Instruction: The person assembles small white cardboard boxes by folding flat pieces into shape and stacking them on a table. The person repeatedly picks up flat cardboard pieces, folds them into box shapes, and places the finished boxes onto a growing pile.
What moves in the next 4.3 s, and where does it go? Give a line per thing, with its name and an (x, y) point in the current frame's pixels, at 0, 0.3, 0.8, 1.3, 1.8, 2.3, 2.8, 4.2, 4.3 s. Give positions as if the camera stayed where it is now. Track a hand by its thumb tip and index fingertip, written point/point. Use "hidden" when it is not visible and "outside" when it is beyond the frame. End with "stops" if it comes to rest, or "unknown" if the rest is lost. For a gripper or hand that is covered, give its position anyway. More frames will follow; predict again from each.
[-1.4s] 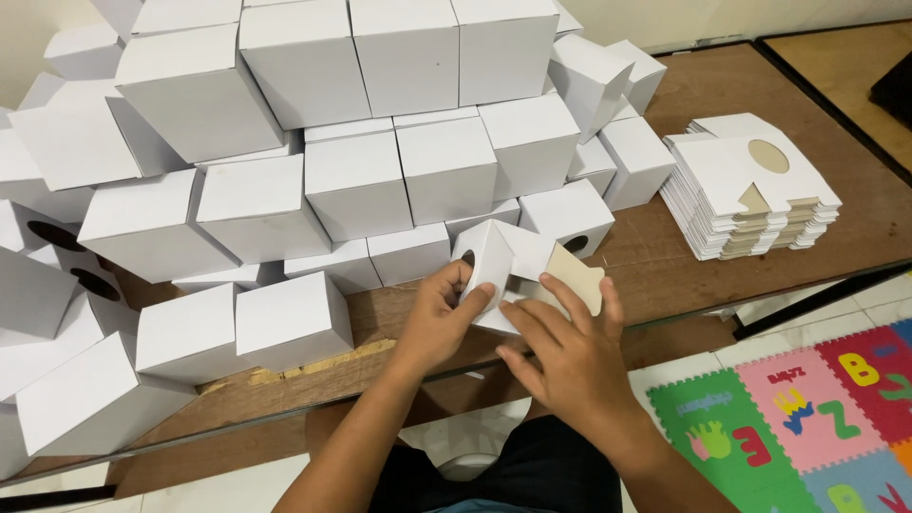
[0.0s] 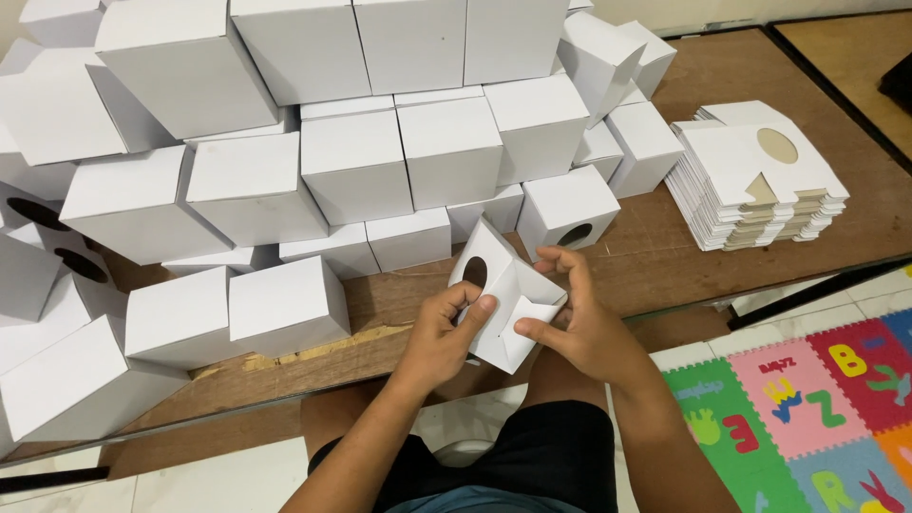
white cardboard box: (504, 296) (506, 295) (510, 297) (500, 285) (474, 274) stops
left hand: (494, 299)/(493, 320) (498, 306)/(499, 312) (482, 364)/(492, 348) (458, 346)/(425, 271) (453, 309)/(438, 259) (456, 314)/(455, 269) (455, 316)/(456, 267) (440, 286)/(429, 263) (440, 287)/(430, 263)
right hand: (516, 326)/(543, 257) (509, 325)/(547, 246) (593, 302)/(575, 247) (510, 325)/(589, 238) (472, 330)/(505, 269) (484, 328)/(502, 273) (501, 262)/(498, 227) (491, 296)/(475, 271) (491, 294)/(473, 270)

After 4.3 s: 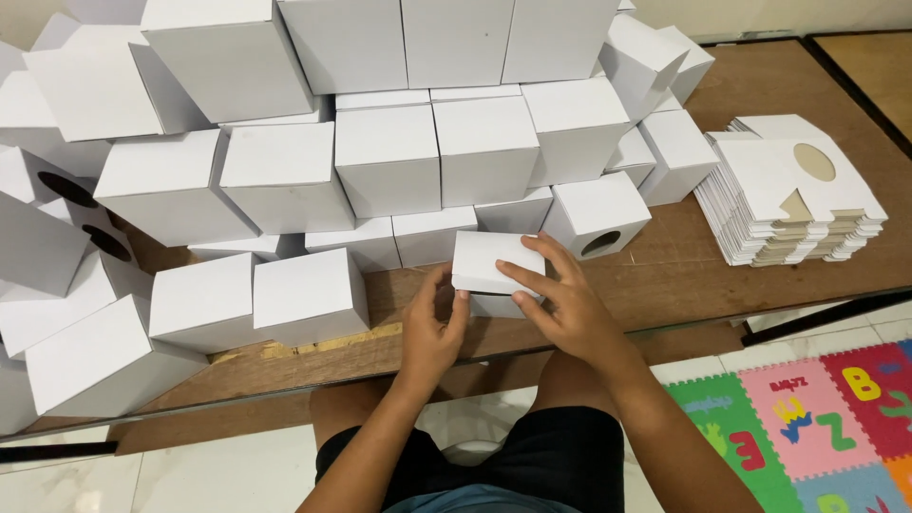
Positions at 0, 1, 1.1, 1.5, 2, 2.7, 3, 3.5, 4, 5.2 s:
white cardboard box: (499, 271) (502, 268) (502, 269) (502, 269) (502, 268) (505, 273) (519, 287) (459, 145) (255, 109) (226, 100)
left hand: (466, 287)/(456, 261) (468, 291)/(462, 271) (467, 292)/(461, 271) (466, 292)/(462, 270) (474, 293)/(465, 276) (483, 290)/(461, 268) (501, 311)/(480, 273) (433, 229)/(374, 144) (229, 147)/(133, 99) (620, 269)/(581, 219)
right hand: (516, 297)/(499, 271) (511, 299)/(500, 270) (507, 285)/(502, 269) (501, 281)/(500, 270) (506, 284)/(501, 270) (514, 313)/(506, 272) (523, 338)/(554, 265) (484, 202)/(541, 130) (304, 154)/(311, 72) (729, 200)/(755, 186)

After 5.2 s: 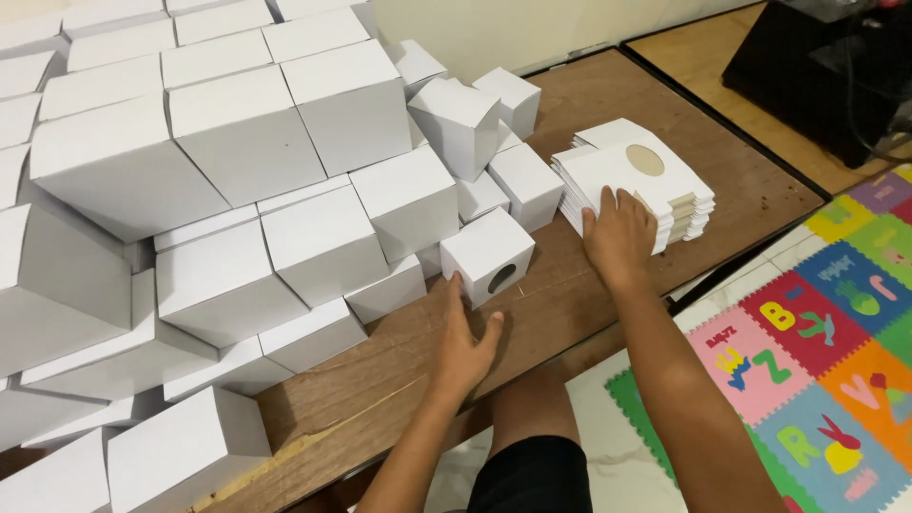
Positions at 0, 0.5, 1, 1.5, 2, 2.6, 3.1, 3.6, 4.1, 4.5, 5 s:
white cardboard box: (636, 171) (637, 152) (438, 343) (312, 462) (349, 402) (335, 429) (306, 439) outside outside (359, 477) (364, 446)
left hand: (499, 313)/(455, 272) (478, 365)/(473, 335) (414, 360)/(383, 292) (345, 498)/(323, 369) (307, 469)/(349, 462) (238, 473)/(270, 435) (275, 451)/(334, 418) outside/(263, 495) (326, 496)/(329, 421) (337, 467)/(361, 437) (351, 434)/(377, 418)
right hand: (588, 210)/(606, 192) (658, 174)/(651, 169) (538, 395)/(534, 378) outside/(383, 395) (397, 404)/(435, 321) (451, 382)/(424, 377) (393, 497)/(366, 393) (371, 504)/(361, 418) (387, 483)/(365, 449) (401, 384)/(372, 347) (392, 416)/(371, 343)

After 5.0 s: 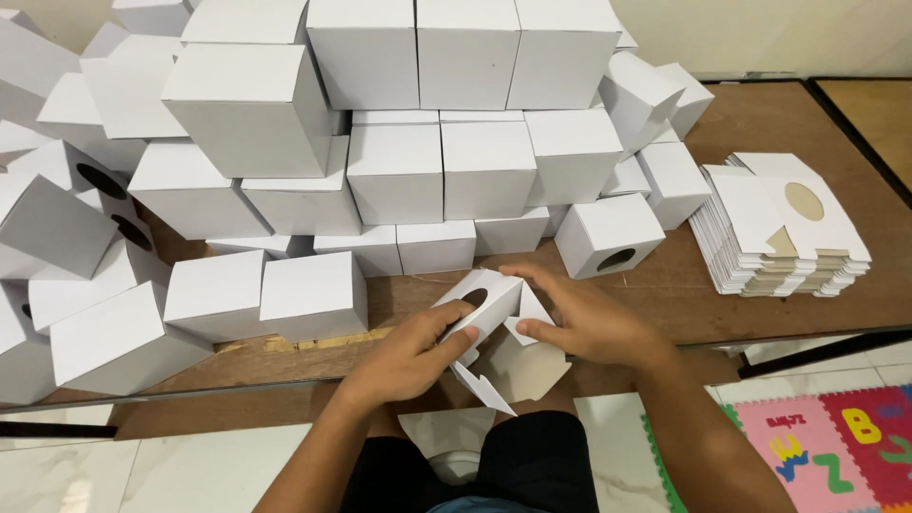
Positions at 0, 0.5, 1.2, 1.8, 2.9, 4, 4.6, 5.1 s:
white cardboard box: (499, 335) (493, 313) (487, 307) (491, 319) (473, 322) (467, 331) (510, 326) (470, 284)
left hand: (471, 329)/(489, 328) (470, 319)/(464, 332) (463, 316)/(457, 332) (458, 319)/(467, 343) (469, 326)/(480, 349) (467, 365)/(480, 335) (493, 393)/(482, 340) (454, 318)/(427, 269)
right hand: (509, 329)/(502, 265) (529, 434)/(531, 371) (483, 369)/(494, 342) (594, 350)/(590, 287) (495, 344)/(509, 299) (493, 345)/(496, 291) (545, 344)/(560, 261) (465, 327)/(518, 264)

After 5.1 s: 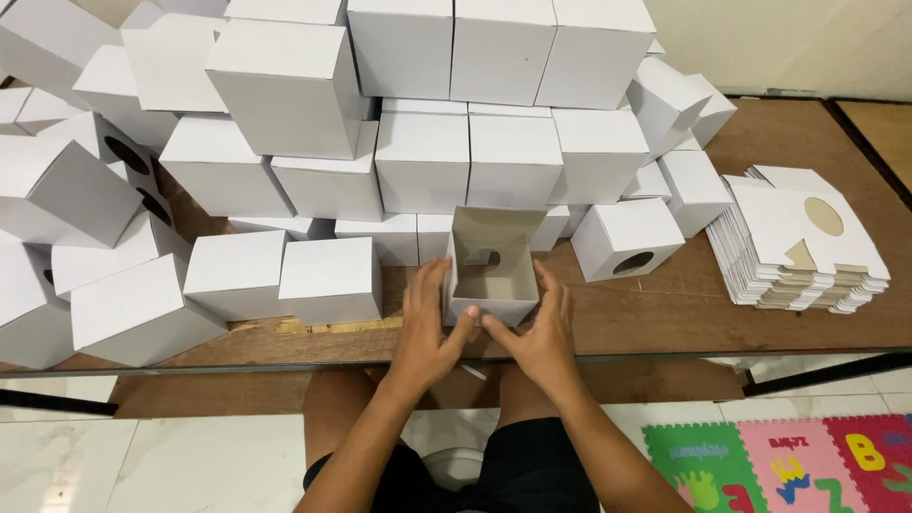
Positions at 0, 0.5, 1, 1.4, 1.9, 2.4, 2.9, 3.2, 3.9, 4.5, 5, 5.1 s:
left hand: (475, 309)/(451, 259) (457, 288)/(455, 255) (457, 289)/(451, 237) (455, 280)/(461, 258) (456, 276)/(440, 231) (446, 274)/(448, 221) (448, 285)/(455, 250) (465, 285)/(451, 248) (461, 292)/(452, 262) (460, 294)/(451, 267) (462, 289)/(452, 259) (464, 293)/(458, 273)
right hand: (483, 320)/(540, 262) (494, 312)/(522, 262) (518, 262)/(512, 236) (513, 269)/(527, 238) (517, 288)/(527, 215) (518, 288)/(522, 222) (504, 300)/(499, 265) (500, 307)/(485, 273) (510, 297)/(487, 274) (511, 299)/(485, 275) (505, 309)/(485, 283) (501, 311)/(482, 288)

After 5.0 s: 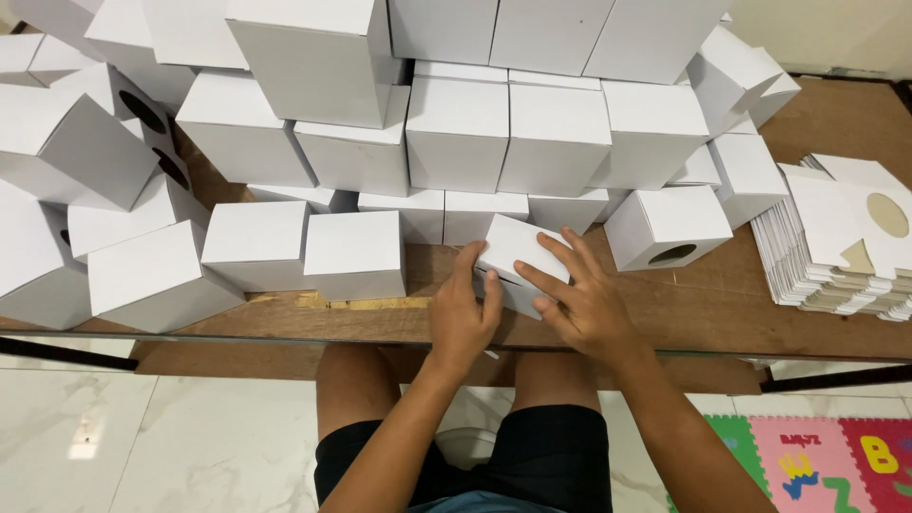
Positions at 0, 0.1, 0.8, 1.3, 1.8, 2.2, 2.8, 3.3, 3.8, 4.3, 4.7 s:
white cardboard box: (523, 262) (523, 263) (525, 269) (448, 260) (441, 254) stops
white cardboard box: (859, 224) (859, 224) (859, 224) (859, 224) (859, 224) (859, 224) (866, 222) outside (566, 327) (579, 341) (580, 331)
left hand: (492, 275)/(481, 242) (492, 278)/(486, 256) (487, 302)/(480, 274) (434, 312)/(388, 304) (360, 286)/(277, 271) (517, 336)/(520, 329) (524, 329)/(523, 317) (529, 330)/(526, 315) (551, 344)/(526, 271) (566, 369)/(527, 275) (574, 393)/(515, 270)
right hand: (536, 299)/(516, 270) (530, 299)/(511, 275) (523, 320)/(580, 254) (459, 305)/(498, 236) (450, 311)/(501, 241) (656, 304)/(649, 290) (805, 256)/(819, 264) outside (627, 475)/(575, 420) (609, 464)/(585, 330) (582, 466)/(595, 329)

